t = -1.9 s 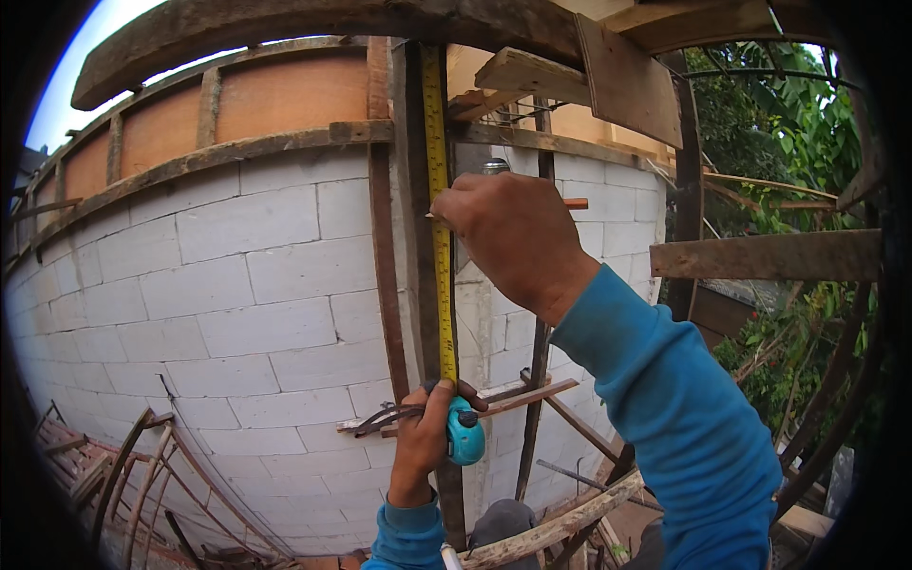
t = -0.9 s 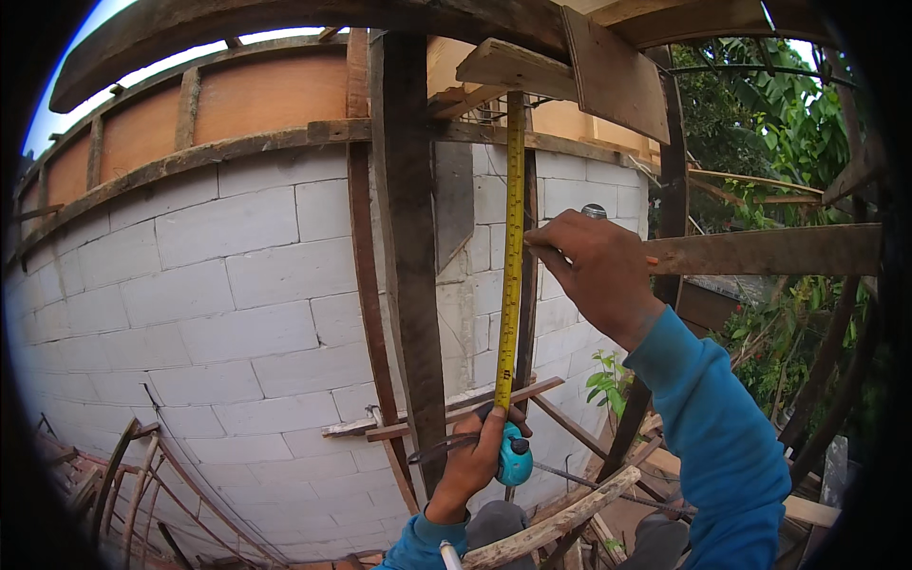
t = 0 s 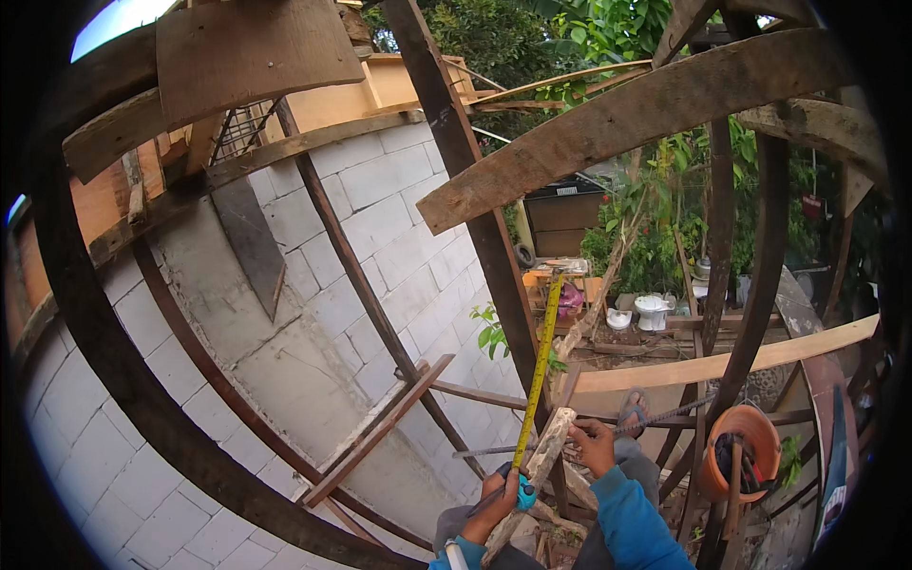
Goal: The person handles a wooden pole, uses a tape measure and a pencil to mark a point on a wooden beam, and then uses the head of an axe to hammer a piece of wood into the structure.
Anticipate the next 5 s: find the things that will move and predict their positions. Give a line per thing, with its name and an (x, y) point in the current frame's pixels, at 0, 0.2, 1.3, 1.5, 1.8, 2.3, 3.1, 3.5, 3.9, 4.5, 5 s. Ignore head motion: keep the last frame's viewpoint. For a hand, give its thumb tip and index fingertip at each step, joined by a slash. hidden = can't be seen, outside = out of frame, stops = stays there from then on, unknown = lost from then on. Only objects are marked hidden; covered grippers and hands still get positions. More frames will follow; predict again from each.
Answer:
turquoise tape measure: (523, 493) (527, 492) (523, 418) (527, 386) (531, 378) (526, 391) (519, 348) (524, 273) (521, 259) stops
left hand: (514, 469)/(523, 473) (519, 468)/(527, 471) (513, 391)/(523, 397) (516, 359)/(526, 367) (520, 350)/(531, 359) (515, 363)/(526, 372) (507, 317)/(518, 326) (505, 245)/(516, 252) (502, 230)/(514, 238) stops
right hand: (572, 428)/(573, 425) (583, 428)/(584, 424) (573, 430)/(575, 428) (573, 430)/(575, 427) (575, 426)/(577, 423) (578, 424)/(579, 420) (572, 429)/(573, 425) (576, 425)/(577, 422) (573, 424)/(574, 422) (577, 427)/(579, 424) (587, 433)/(590, 431)

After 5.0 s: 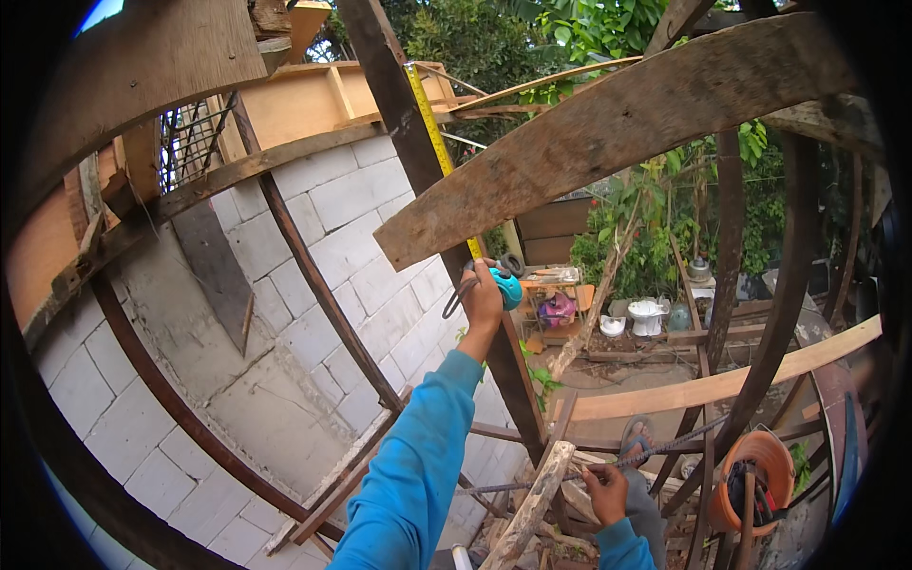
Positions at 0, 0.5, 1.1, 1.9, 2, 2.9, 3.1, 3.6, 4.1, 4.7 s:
left hand: (477, 260)/(493, 267) (470, 260)/(485, 265) (471, 260)/(486, 266) (471, 246)/(486, 252) (471, 244)/(485, 250) (471, 251)/(485, 258) (474, 260)/(489, 267) (475, 261)/(488, 266) (477, 262)/(491, 268) (489, 261)/(502, 267)
right hand: (585, 475)/(589, 472) (570, 487)/(573, 483) (564, 486)/(565, 483) (569, 483)/(571, 480) (569, 483)/(571, 480) (567, 485)/(568, 483) (566, 485)/(569, 483) (566, 486)/(568, 481) (572, 464)/(574, 456) (511, 211)/(515, 189)

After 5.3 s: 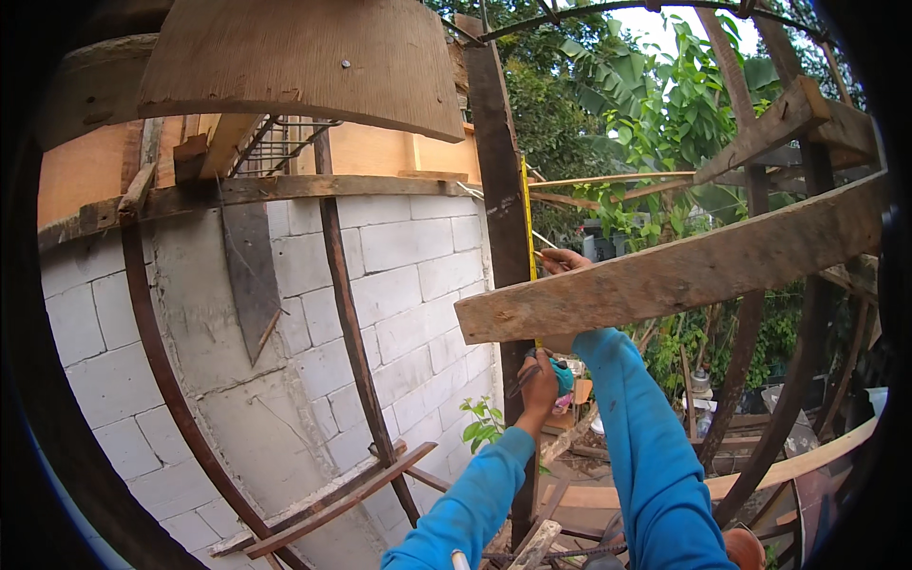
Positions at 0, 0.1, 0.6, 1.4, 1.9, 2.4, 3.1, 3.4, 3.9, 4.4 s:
turquoise tape measure: (561, 376) (562, 376) (558, 377) (557, 377) (555, 378) (558, 377) (582, 474) (598, 541) outside outside
orange pencil: (543, 256) (542, 256) (541, 251) hidden hidden hidden hidden hidden outside (746, 567)
left hand: (540, 351)/(549, 357) (540, 350)/(549, 357) (540, 350)/(548, 358) (540, 351)/(550, 358) (541, 350)/(550, 359) (541, 350)/(550, 358) (585, 436)/(579, 433) (594, 502)/(582, 499) (581, 569)/(586, 563) outside
right hand: (544, 266)/(544, 252) (545, 258)/(542, 249) (547, 255)/(545, 247) (543, 255)/(541, 245) (544, 255)/(543, 245) (546, 253)/(542, 244) (601, 449)/(587, 455) (618, 525)/(597, 530) outside outside

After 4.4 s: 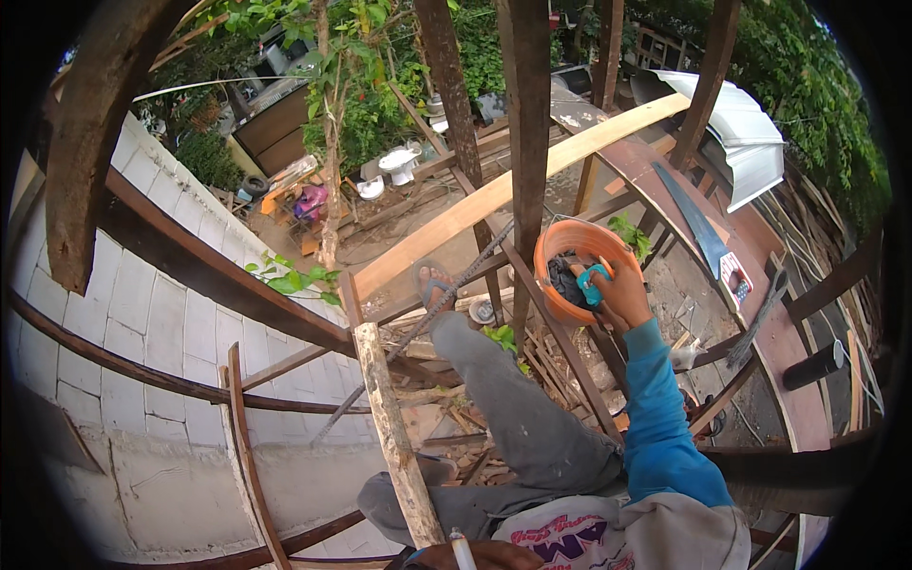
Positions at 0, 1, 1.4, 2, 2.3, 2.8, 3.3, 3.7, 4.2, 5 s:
turquoise tape measure: (591, 284) (613, 272) stops
orange pencil: (606, 266) hidden hidden hidden hidden (579, 264) stops
short pale weathered timber with nails: (395, 439) (395, 439) (395, 439) (395, 439) (395, 439) (395, 439) (395, 439) (399, 448) (376, 438) (172, 431)
white cigarette: (462, 550) (418, 433) (414, 448) (422, 448) (418, 439) (402, 445) outside stops
left hand: outside (427, 452)/(421, 445) (424, 462)/(423, 456) (431, 467)/(429, 458) (428, 461)/(426, 452) (413, 477)/(407, 459) outside/(479, 542) outside/(461, 565) (420, 554)/(396, 544) outside
right hand: (593, 278)/(606, 267) (619, 258)/(628, 261) (614, 254)/(622, 250) (570, 262)/(568, 239) (493, 279)/(482, 258) (311, 349)/(298, 319) (415, 417)/(413, 399) (391, 423)/(413, 395) (372, 442)/(374, 442) (168, 420)/(170, 411)

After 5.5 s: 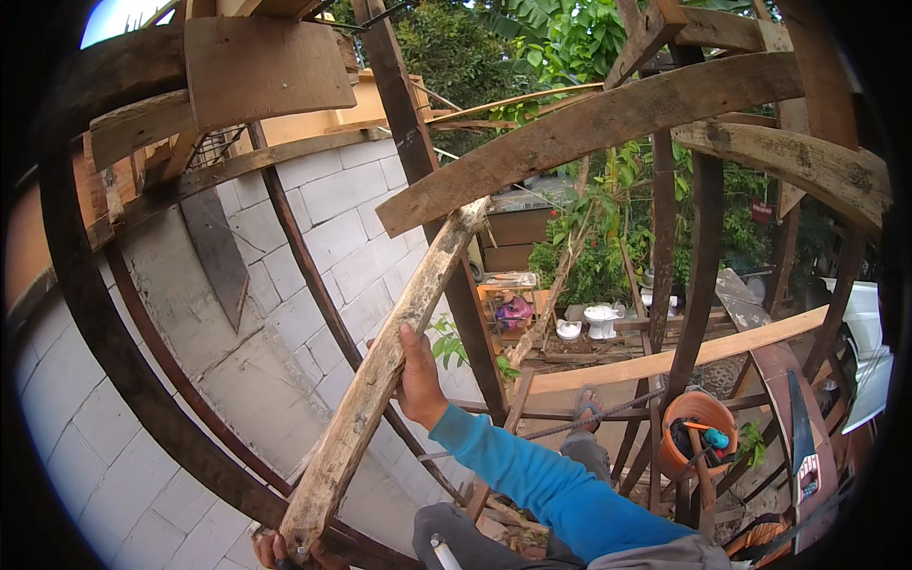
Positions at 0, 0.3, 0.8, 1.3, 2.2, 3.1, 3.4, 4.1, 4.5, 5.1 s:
short pale weathered timber with nails: (379, 373) (336, 335) (310, 303) (277, 255) (237, 239) (253, 268) (252, 259) (255, 258) (257, 255) (266, 254)
left hand: (317, 542)/(275, 534) (284, 531)/(243, 522) (221, 471)/(171, 451) (151, 406)/(109, 376) (143, 343)/(63, 287) (176, 385)/(78, 364) (183, 379)/(81, 358) (172, 378)/(80, 350) (175, 377)/(85, 348) (247, 430)/(158, 444)
right hand: (408, 325)/(391, 331) (372, 273)/(354, 284) (380, 225)/(351, 236) (366, 185)/(323, 194) (365, 168)/(327, 175) (373, 191)/(333, 203) (371, 181)/(332, 191) (368, 186)/(331, 194) (374, 180)/(331, 192) (359, 183)/(323, 206)

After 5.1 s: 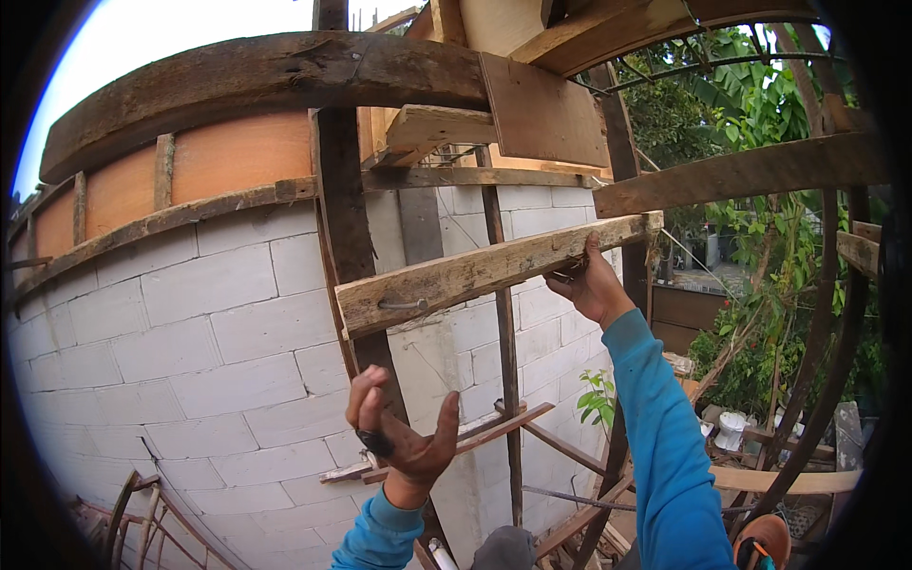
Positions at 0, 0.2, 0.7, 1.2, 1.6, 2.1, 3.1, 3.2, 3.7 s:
left hand: (455, 392)/(383, 371) (548, 352)/(492, 309) (511, 254)/(492, 237) (518, 264)/(502, 245) (521, 269)/(504, 249) (527, 265)/(509, 245) (567, 253)/(527, 229) (566, 249)/(529, 227) (565, 246)/(542, 230)

